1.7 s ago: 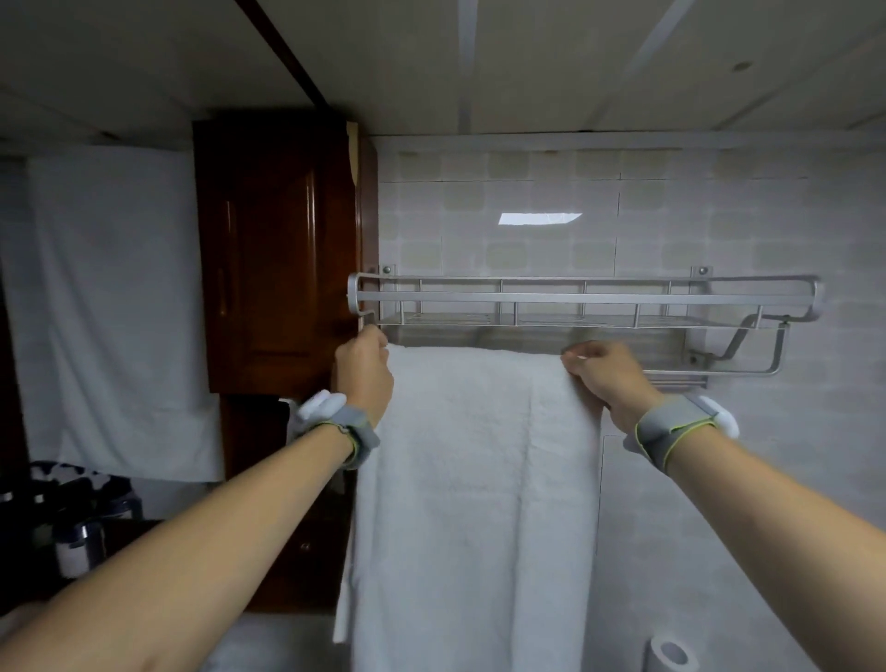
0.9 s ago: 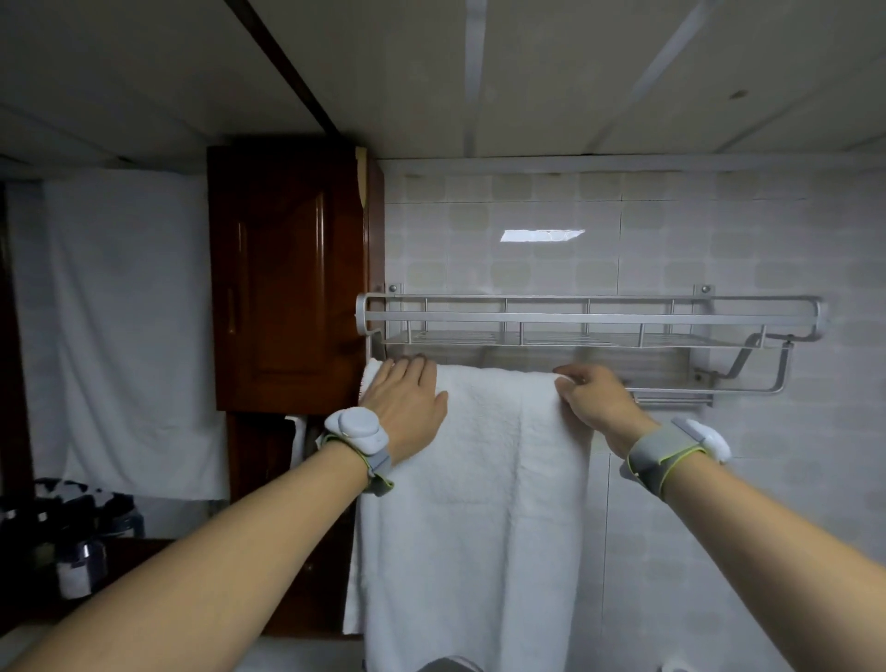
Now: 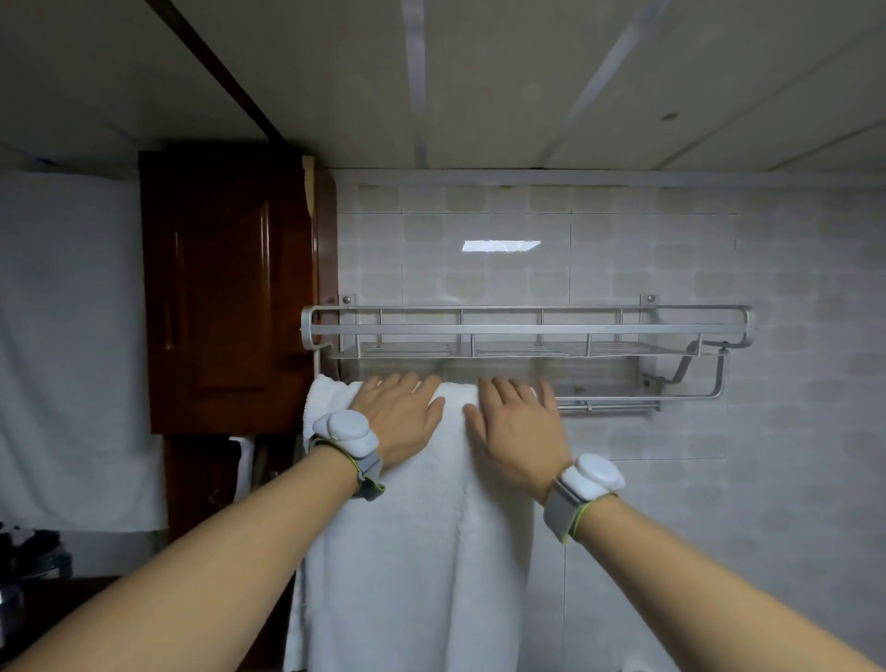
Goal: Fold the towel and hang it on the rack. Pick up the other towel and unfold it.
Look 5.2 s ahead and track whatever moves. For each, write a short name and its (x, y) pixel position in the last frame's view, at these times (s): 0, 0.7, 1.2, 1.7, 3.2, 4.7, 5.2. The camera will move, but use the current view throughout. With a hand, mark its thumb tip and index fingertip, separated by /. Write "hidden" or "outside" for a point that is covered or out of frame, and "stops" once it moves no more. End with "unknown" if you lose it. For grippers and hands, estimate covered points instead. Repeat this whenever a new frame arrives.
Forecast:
white towel: (418, 533) (425, 529) (424, 531) (427, 524) (431, 510) stops
left hand: (440, 398)/(435, 377) (385, 433)/(371, 393) (366, 508)/(352, 480) (370, 584)/(358, 545) outside/(319, 664) unknown
right hand: (475, 408)/(489, 398) (499, 447)/(521, 403) (479, 518)/(487, 496) (488, 581)/(490, 548) (505, 667)/(502, 640) outside outside

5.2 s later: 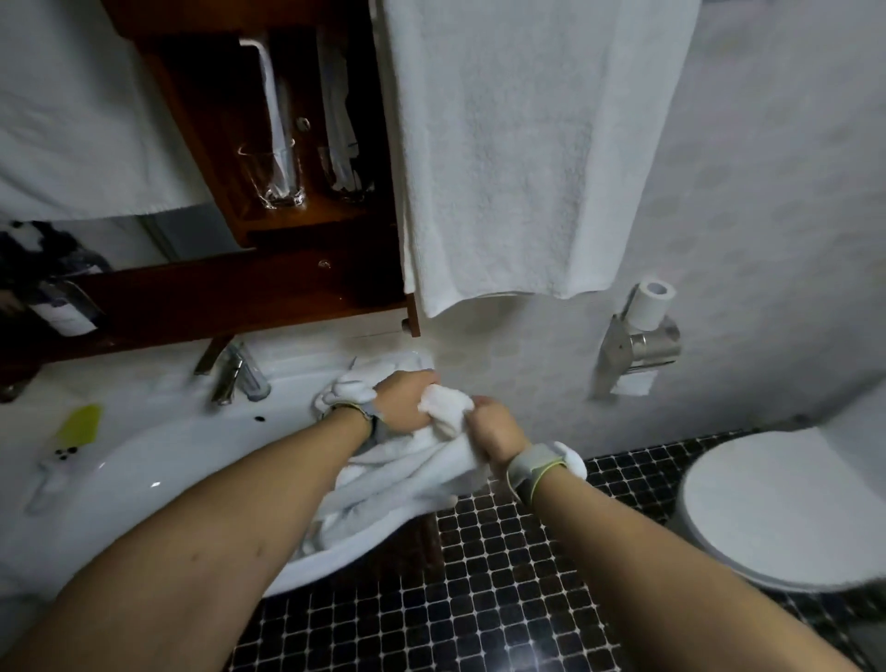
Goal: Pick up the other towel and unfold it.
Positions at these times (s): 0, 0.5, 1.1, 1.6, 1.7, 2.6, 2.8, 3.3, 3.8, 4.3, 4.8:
white towel with gold logo: (395, 471) (698, 494) hidden hidden hidden hidden hidden hidden hidden hidden hidden
left hand: (433, 410)/(432, 398) (772, 319)/(747, 324) unknown
right hand: (469, 415)/(459, 413) (809, 358)/(805, 369) outside unknown

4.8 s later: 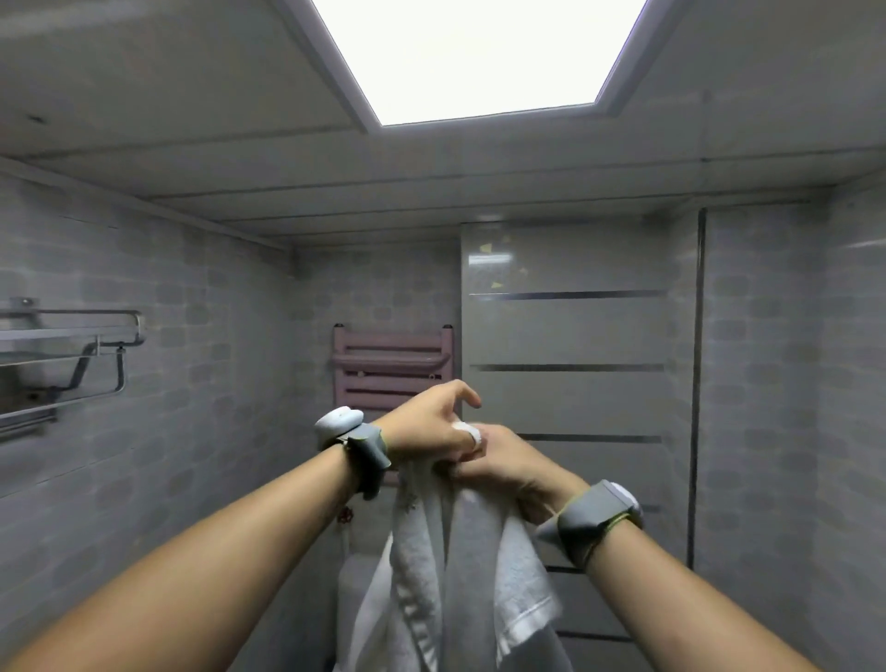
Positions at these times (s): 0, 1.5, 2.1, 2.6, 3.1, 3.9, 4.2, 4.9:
white towel with gold logo: (457, 582) (460, 570) (428, 546) (390, 542) (389, 539) (390, 577) (363, 579) (433, 592)
left hand: (475, 437)/(477, 405) (462, 457)/(421, 461) (416, 381)/(416, 389) (388, 292)/(388, 294) (333, 266)/(329, 273) (277, 372)/(270, 371) (273, 368)/(286, 366) (315, 409)/(316, 394)
right hand: (446, 473)/(440, 451) (465, 430)/(486, 445) (445, 478)/(460, 486) (520, 647)/(468, 583) (567, 645)/(535, 619) (613, 553)/(607, 548) (603, 611)/(600, 604) (560, 492)/(560, 486)

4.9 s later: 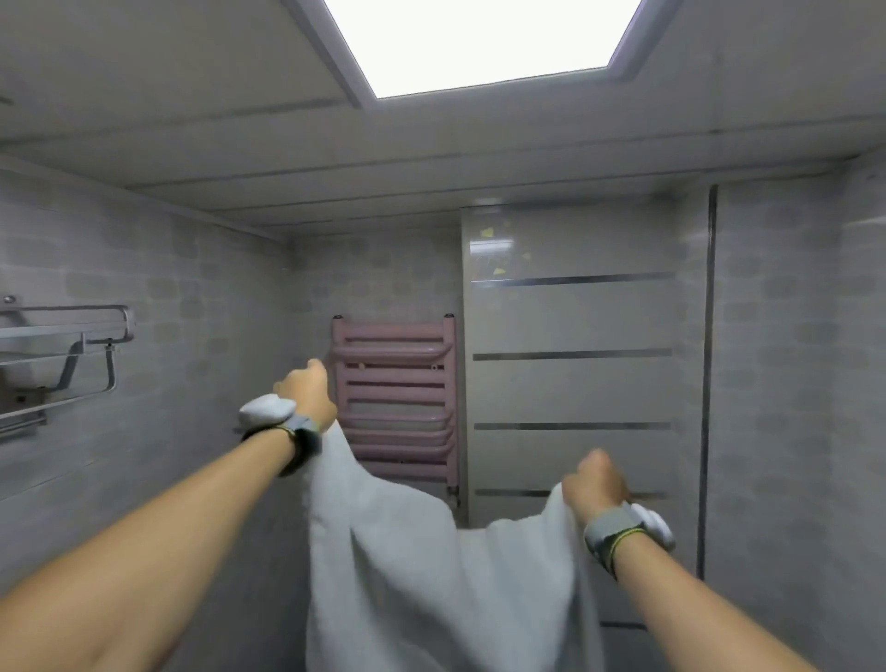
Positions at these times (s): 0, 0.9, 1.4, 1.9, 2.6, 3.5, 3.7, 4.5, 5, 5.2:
white towel with gold logo: (443, 589) (474, 576) (458, 569) (426, 560) (423, 565) (428, 563) (434, 558) (488, 539) (465, 529) (483, 566)
left hand: (315, 403)/(315, 387) (481, 459)/(455, 445) (444, 404)/(437, 412) (410, 400)/(412, 406) (403, 417)/(404, 423) (347, 424)/(340, 436) (344, 432)/(342, 442) (380, 433)/(375, 437) (379, 375)/(381, 378) (378, 424)/(370, 430)
right hand: (572, 482)/(571, 475) (478, 444)/(470, 427) (488, 472)/(460, 464) (519, 536)/(516, 535) (547, 566)/(542, 565) (558, 492)/(543, 505) (552, 471)/(563, 486) (597, 437)/(600, 430) (606, 382)/(618, 385) (595, 434)/(603, 427)

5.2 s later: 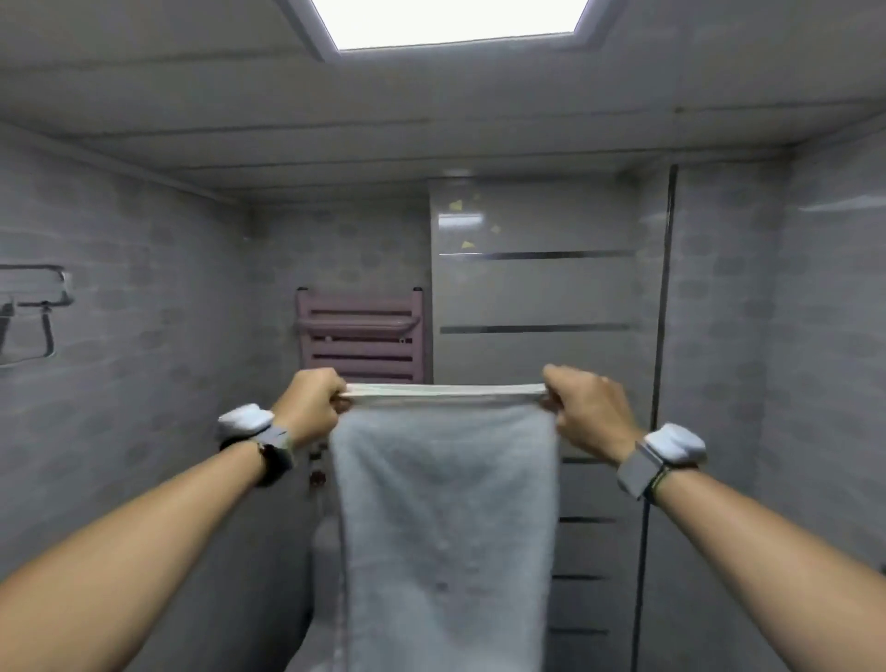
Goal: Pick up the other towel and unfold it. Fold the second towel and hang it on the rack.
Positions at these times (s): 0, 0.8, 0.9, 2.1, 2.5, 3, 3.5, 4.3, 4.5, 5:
white towel with gold logo: (443, 533) (409, 586) (397, 578) (153, 507) outside outside outside outside outside outside
left hand: (340, 401)/(332, 406) (306, 394)/(321, 384) (288, 404)/(293, 402) (38, 350)/(54, 318) outside outside outside outside outside outside
right hand: (551, 407)/(558, 400) (532, 406)/(522, 412) (518, 411)/(520, 421) (213, 367)/(201, 346) (65, 416)/(47, 382) outside outside outside outside outside

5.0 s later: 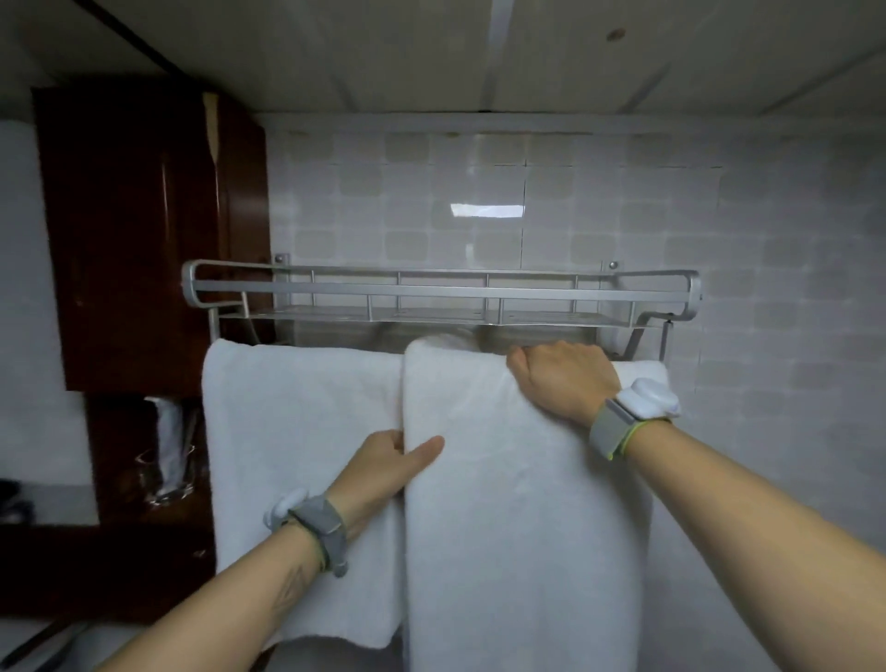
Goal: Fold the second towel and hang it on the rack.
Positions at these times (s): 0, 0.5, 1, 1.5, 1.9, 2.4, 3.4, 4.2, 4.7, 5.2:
white towel with gold logo: (526, 513) (484, 510) (504, 507) (533, 503) (533, 515) (520, 522) (541, 519) (530, 530) (533, 526) (531, 504)
left hand: (444, 441)/(435, 448) (439, 373)/(447, 368) (425, 346)/(435, 340) (431, 336)/(424, 348) (424, 363)/(391, 346) (436, 479)/(441, 461) (439, 337)/(400, 339) (430, 370)/(427, 384) (453, 416)/(439, 407) (419, 604)/(413, 575)
right hand: (513, 347)/(528, 367) (603, 401)/(621, 395) (620, 428)/(603, 401) (624, 359)/(637, 356) (629, 363)/(624, 360) (604, 501)/(597, 484) (644, 354)/(650, 350) (642, 391)/(643, 380) (632, 393)/(651, 389) (612, 585)/(601, 535)

